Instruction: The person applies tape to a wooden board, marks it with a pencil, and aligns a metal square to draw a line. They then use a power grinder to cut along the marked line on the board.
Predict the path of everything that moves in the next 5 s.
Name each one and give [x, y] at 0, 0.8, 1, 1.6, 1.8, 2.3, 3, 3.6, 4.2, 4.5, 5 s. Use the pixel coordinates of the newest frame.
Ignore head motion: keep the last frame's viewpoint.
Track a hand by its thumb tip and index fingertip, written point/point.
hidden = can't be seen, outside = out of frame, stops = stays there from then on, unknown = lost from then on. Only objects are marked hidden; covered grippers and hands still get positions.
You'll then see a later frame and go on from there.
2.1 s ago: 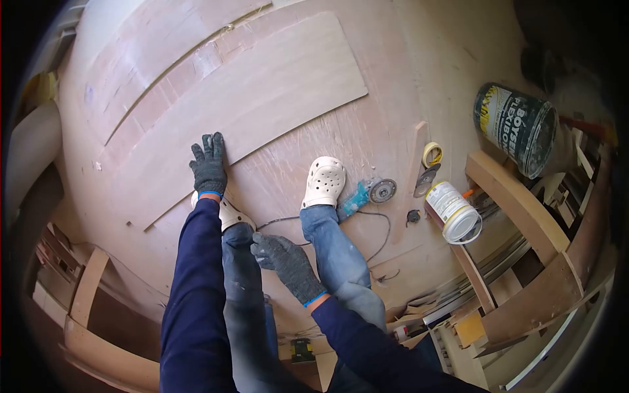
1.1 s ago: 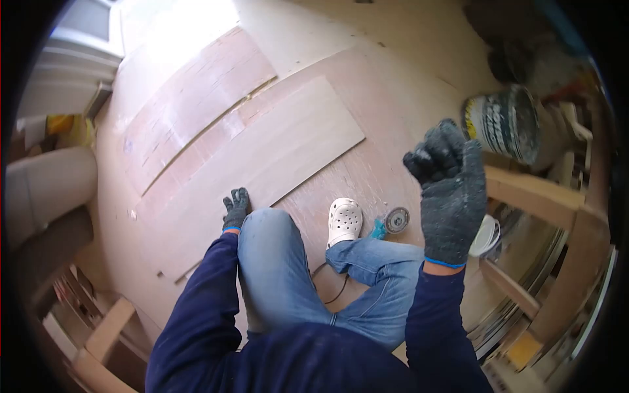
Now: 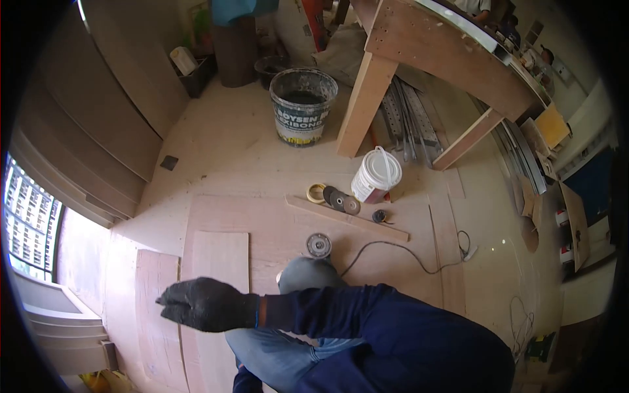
left hand: [252, 340]/[244, 336] [286, 385]/[246, 361] outside/[328, 381] [525, 254]/[530, 235] [584, 223]/[579, 227] [534, 221]/[527, 217] [564, 215]/[566, 210] [574, 233]/[572, 235] [584, 257]/[582, 257] [586, 288]/[587, 287] [580, 261]/[576, 265]
right hand: [169, 314]/[166, 303] outside unknown

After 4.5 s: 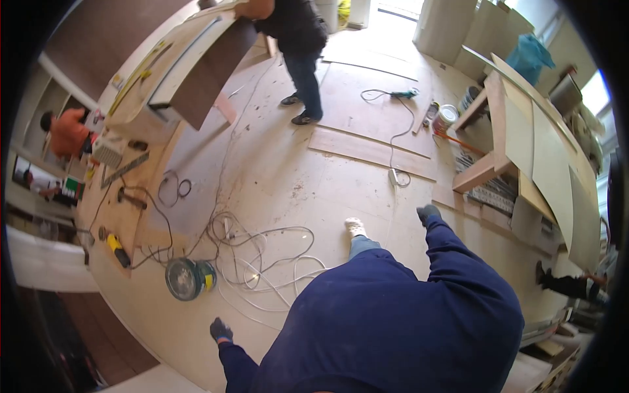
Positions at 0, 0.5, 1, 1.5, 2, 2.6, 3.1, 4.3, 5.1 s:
left hand: [227, 322]/[226, 325] [351, 211]/[347, 212] [349, 149]/[350, 149] [437, 13]/[445, 16] outside outside [398, 27]/[394, 28] [420, 62]/[419, 63] [414, 51]/[412, 52]
right hand: [415, 209]/[420, 217] [428, 199]/[427, 198] [443, 194]/[445, 197] [448, 119]/[449, 121] [436, 95]/[438, 95] [433, 59]/[433, 59] [414, 72]/[414, 73] [420, 100]/[419, 105] [413, 90]/[413, 94]

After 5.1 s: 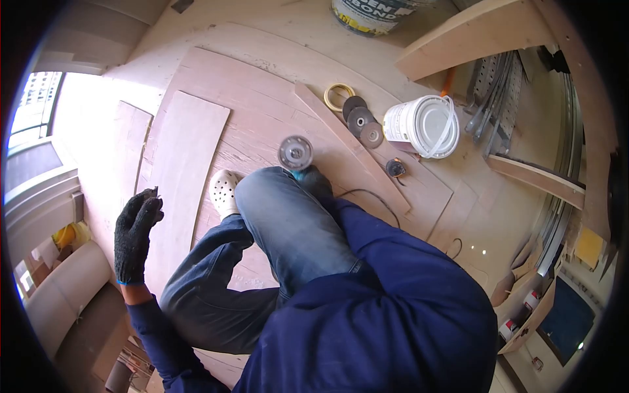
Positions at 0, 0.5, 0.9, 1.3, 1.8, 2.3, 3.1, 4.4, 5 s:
teal angle grinder: [298, 163] [352, 176] [378, 215] [387, 228] [387, 228] [387, 228] [387, 228] [387, 228] hidden
masking tape roll: [339, 96] [339, 96] [339, 96] [339, 96] [339, 96] [339, 96] [339, 96] [331, 87] [180, 110]
orange pencil: hidden hidden hidden hidden hidden hidden [590, 250] hidden [242, 105]
left hand: [152, 202]/[155, 194] [166, 182]/[168, 170] [186, 153]/[189, 142] [209, 121]/[211, 116] [180, 137]/[182, 131] [152, 168]/[157, 158] [141, 175]/[148, 167] [148, 201]/[153, 195] [164, 125]/[159, 92]
right hand: [299, 179]/[307, 174] [357, 196]/[361, 182] [379, 230]/[381, 214] [526, 260]/[521, 243] [584, 317]/[595, 299] unknown

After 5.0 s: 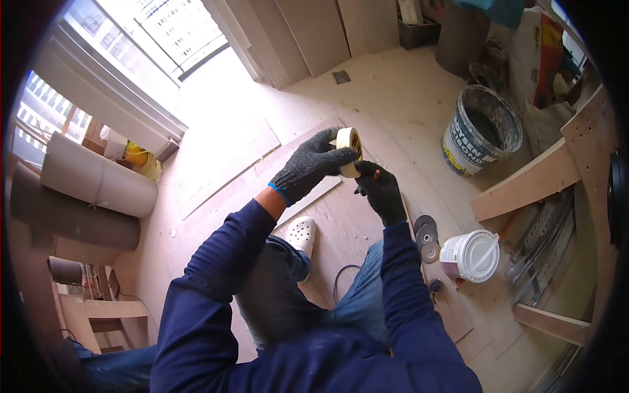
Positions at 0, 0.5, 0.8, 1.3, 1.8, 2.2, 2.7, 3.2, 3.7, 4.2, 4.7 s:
masking tape roll: [349, 152] [348, 155] [328, 160] [340, 161] [342, 168] [341, 169] [343, 167] [342, 169] [342, 171] [339, 170] [336, 170]
orange pencil: [376, 174] [364, 183] [338, 194] [362, 184] [368, 183] [368, 182] [365, 184] [365, 185] [367, 185] [365, 186] [360, 186]
left hand: [353, 152]/[346, 135] [334, 177]/[334, 159] [323, 166]/[323, 161] [330, 185]/[331, 170] [332, 184]/[334, 176] [332, 179]/[333, 175] [334, 180]/[334, 175] [335, 184]/[334, 176] [331, 184]/[333, 177] [326, 184]/[329, 173] [325, 184]/[325, 174]
right hand: [361, 176]/[356, 163] [342, 178]/[340, 165] [331, 183]/[331, 168] [341, 176]/[339, 165] [355, 171]/[343, 167] [349, 173]/[341, 167] [350, 174]/[339, 169] [355, 173]/[343, 169] [351, 176]/[342, 171] [350, 176]/[341, 170] [347, 176]/[337, 172]

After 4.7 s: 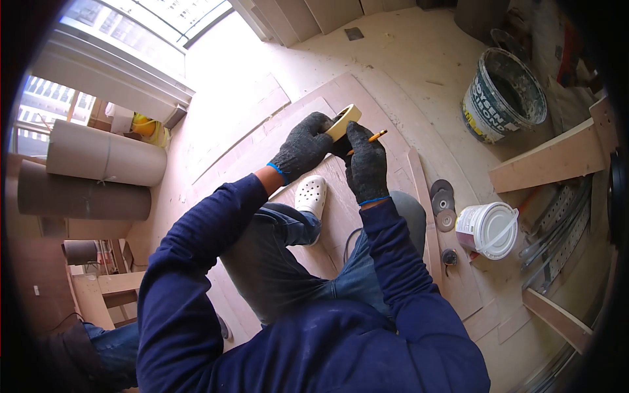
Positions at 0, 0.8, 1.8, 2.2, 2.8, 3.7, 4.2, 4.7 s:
masking tape roll: [342, 123] [343, 124] [353, 123] [362, 125] [373, 124] [353, 124] [373, 133] [362, 187]
orange pencil: [370, 140] [374, 140] [380, 142] [391, 143] [401, 144] [381, 141] [398, 135] [366, 164]
left hand: [331, 138]/[331, 128] [335, 143]/[336, 131] [341, 138]/[342, 132] [344, 136]/[350, 130] [355, 136]/[361, 128] [337, 138]/[342, 129] [342, 126]/[346, 120] [353, 129]/[356, 127]
right hand: [354, 129]/[343, 124] [351, 133]/[347, 123] [366, 128]/[353, 127] [375, 128]/[366, 124] [389, 126]/[378, 123] [367, 126]/[357, 125] [381, 127]/[372, 134] [362, 172]/[365, 176]

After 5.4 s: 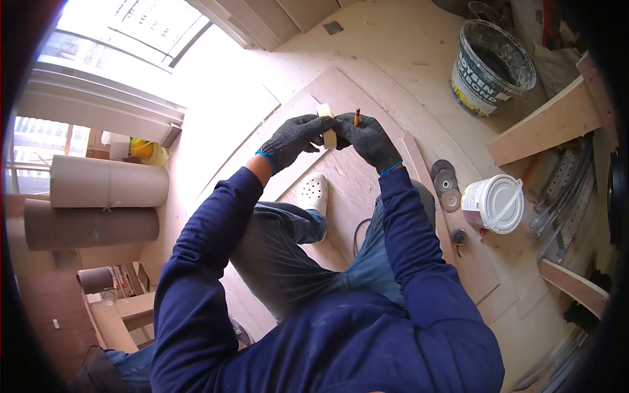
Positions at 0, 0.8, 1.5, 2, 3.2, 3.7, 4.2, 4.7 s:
masking tape roll: [326, 126] [317, 101] [324, 110] [326, 108] [310, 102] [348, 128] [340, 146] [352, 137]
orange pencil: [357, 118] [359, 115] [361, 114] [358, 122] [324, 77] [363, 119] [346, 136] [355, 131]
left hand: [328, 123]/[331, 126] [327, 105]/[331, 110] [309, 95]/[319, 103] [307, 81]/[320, 99] [247, 53]/[250, 52] [333, 121]/[338, 121] [327, 130]/[328, 134] [301, 89]/[300, 92]
right hand: [339, 122]/[331, 122] [338, 115]/[336, 121] [343, 117]/[338, 121] [341, 122]/[338, 113] [313, 95]/[312, 79] [352, 114]/[353, 114] [336, 133]/[339, 138] [347, 132]/[353, 134]

